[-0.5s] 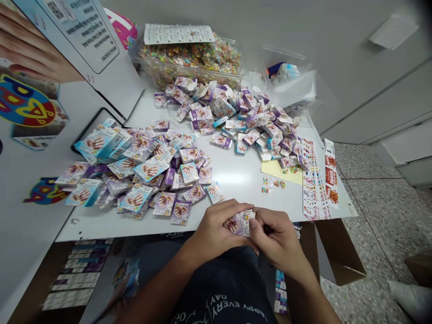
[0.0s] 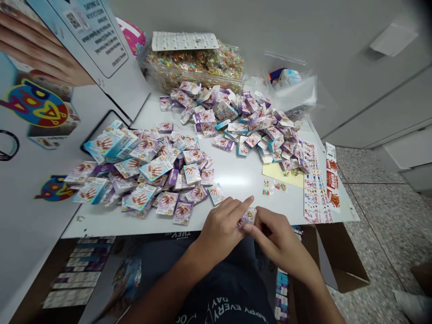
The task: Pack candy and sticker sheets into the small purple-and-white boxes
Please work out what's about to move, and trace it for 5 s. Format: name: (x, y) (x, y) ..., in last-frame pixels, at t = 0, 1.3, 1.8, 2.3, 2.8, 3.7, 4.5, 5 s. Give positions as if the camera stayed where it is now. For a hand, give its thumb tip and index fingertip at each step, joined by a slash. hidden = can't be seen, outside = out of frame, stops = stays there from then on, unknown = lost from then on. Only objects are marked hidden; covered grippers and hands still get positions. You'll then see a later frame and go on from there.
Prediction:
small purple-and-white box: (247, 218) (235, 208) (231, 195) (228, 185) stops
colorful nail sticker sheet: (311, 180) (311, 180) (311, 180) (315, 180) (342, 192) (271, 220) (273, 225) (272, 228)
left hand: (254, 220)/(255, 197) (239, 206)/(242, 201) (232, 194)/(235, 184) (235, 188)/(232, 175) (267, 217)/(264, 196) (270, 210)/(267, 210) (274, 232)/(267, 248) (265, 221)/(254, 223)
right hand: (249, 224)/(261, 237) (329, 189)/(325, 196) (314, 177)/(312, 166) (310, 179)/(310, 171) (357, 193)/(352, 192) (267, 230)/(262, 220) (271, 226)/(266, 210) (277, 225)/(274, 209)

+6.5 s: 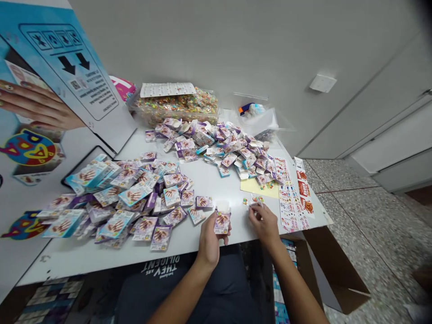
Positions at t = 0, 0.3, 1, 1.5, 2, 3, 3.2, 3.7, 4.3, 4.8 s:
small purple-and-white box: (222, 221) (230, 225) (232, 235) (228, 240) (217, 241) (228, 222) (233, 221) (202, 239) (187, 247) (185, 239)
colorful nail sticker sheet: (257, 214) (248, 223) (251, 219) (237, 223) hidden hidden hidden hidden hidden hidden
left hand: (218, 209)/(226, 218) (248, 232)/(240, 220) (248, 244)/(244, 233) (237, 245)/(240, 235) (229, 241)/(232, 231) (230, 210)/(232, 216) (233, 206)/(235, 212) (203, 225)/(207, 228) (187, 238)/(195, 239) (190, 234)/(196, 235)
right hand: (251, 209)/(248, 211) (248, 217)/(249, 209) (251, 218)/(251, 211) (237, 226)/(233, 212) (225, 238)/(217, 235) (233, 219)/(230, 215) (235, 209)/(233, 212) (206, 234)/(203, 232) (192, 253)/(186, 247) (197, 237)/(195, 239)

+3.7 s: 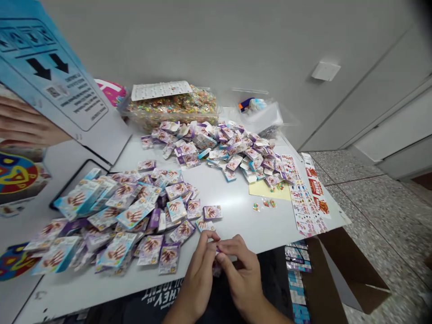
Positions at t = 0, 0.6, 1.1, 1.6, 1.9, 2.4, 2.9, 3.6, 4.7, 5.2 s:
small purple-and-white box: (217, 261) (208, 266) (206, 257) (206, 261) (210, 255) (211, 255) (208, 261) (216, 261) (225, 251) (224, 253)
left hand: (215, 242)/(220, 244) (199, 261)/(208, 259) (203, 257)/(209, 256) (209, 263)/(214, 248) (210, 259)/(209, 239) (218, 267)/(213, 231) (216, 269)/(214, 236) (219, 271)/(222, 233) (226, 261)/(225, 231) (221, 256)/(225, 234)
right hand: (221, 253)/(217, 252) (207, 279)/(200, 275) (211, 259)/(209, 262) (216, 260)/(210, 262) (219, 254)/(217, 259) (218, 251)/(221, 256) (218, 261)/(224, 263) (220, 260)/(228, 266) (230, 258)/(222, 245) (234, 270)/(221, 249)

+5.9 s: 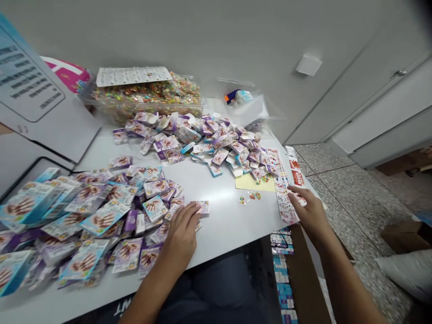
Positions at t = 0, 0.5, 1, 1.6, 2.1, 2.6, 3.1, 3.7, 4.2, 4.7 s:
small blue-and-white box: (215, 169) (215, 169) (215, 169) (215, 169) (215, 169) (215, 169) (223, 184) (235, 210) (233, 224) (234, 233)
colorful nail sticker sheet: (283, 192) (283, 192) (289, 175) (237, 253) (235, 240) (241, 215) (244, 199) (266, 201) (248, 214) (251, 219)
small clear candy packet: (243, 200) (243, 200) (243, 200) (243, 200) (243, 200) (243, 200) (249, 201) (261, 203) (248, 213) hidden
left hand: (189, 225)/(204, 215) (203, 229)/(210, 223) (218, 241)/(224, 238) (233, 231)/(241, 239) (240, 231)/(234, 233) (232, 190)/(228, 182) (233, 196)/(232, 191) (239, 206)/(235, 201) (247, 228)/(237, 218) (252, 242)/(246, 229)
right hand: (289, 195)/(286, 189) (280, 182)/(280, 176) (296, 176)/(294, 179) (249, 285)/(235, 264) (241, 244)/(235, 233) (254, 209)/(241, 199) (245, 204)/(237, 203) (267, 202)/(265, 196) (255, 210)/(250, 207) (250, 221)/(247, 208)

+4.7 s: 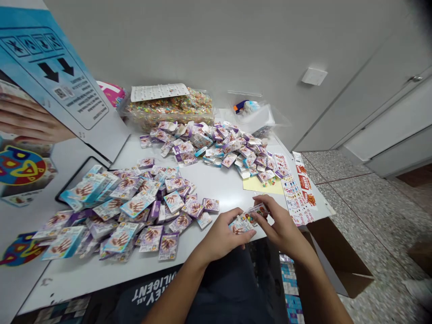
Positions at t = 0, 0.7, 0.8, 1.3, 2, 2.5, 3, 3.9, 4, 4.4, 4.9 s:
small blue-and-white box: (241, 225) (245, 223) (241, 222) (237, 227) (235, 224) (226, 232) (218, 235) (214, 243) (215, 234) (213, 224) (218, 227)
left hand: (257, 231)/(252, 222) (255, 232)/(255, 222) (253, 229)/(250, 219) (235, 216)/(242, 220) (236, 225)/(246, 224) (230, 222)/(235, 225) (214, 214)/(227, 217) (220, 227)/(226, 224) (225, 232)/(223, 222) (225, 232)/(220, 214) (225, 241)/(228, 218)
right hand: (255, 214)/(252, 202) (254, 224)/(246, 222) (251, 227)/(243, 223) (237, 228)/(236, 222) (236, 230)/(228, 232) (232, 234)/(224, 225) (225, 230)/(220, 230) (221, 229)/(223, 234) (228, 222)/(230, 227) (228, 219)/(234, 226) (231, 222)/(236, 241)

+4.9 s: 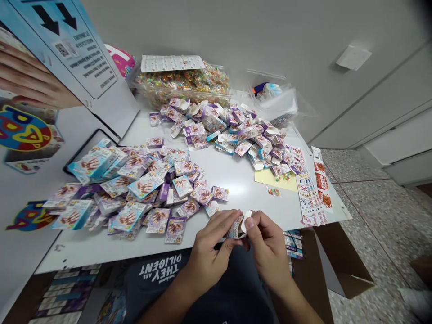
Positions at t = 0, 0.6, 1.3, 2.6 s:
small blue-and-white box: (238, 226) (224, 229) (229, 238) (194, 210)
colorful nail sticker sheet: (306, 191) (306, 191) (306, 191) (311, 182)
left hand: (237, 236)/(243, 213) (232, 237)/(234, 214) (233, 244)/(240, 220) (212, 224)/(215, 223)
right hand: (248, 218)/(250, 239) (230, 239)/(246, 250) (230, 239)/(253, 249) (305, 194)/(304, 189)

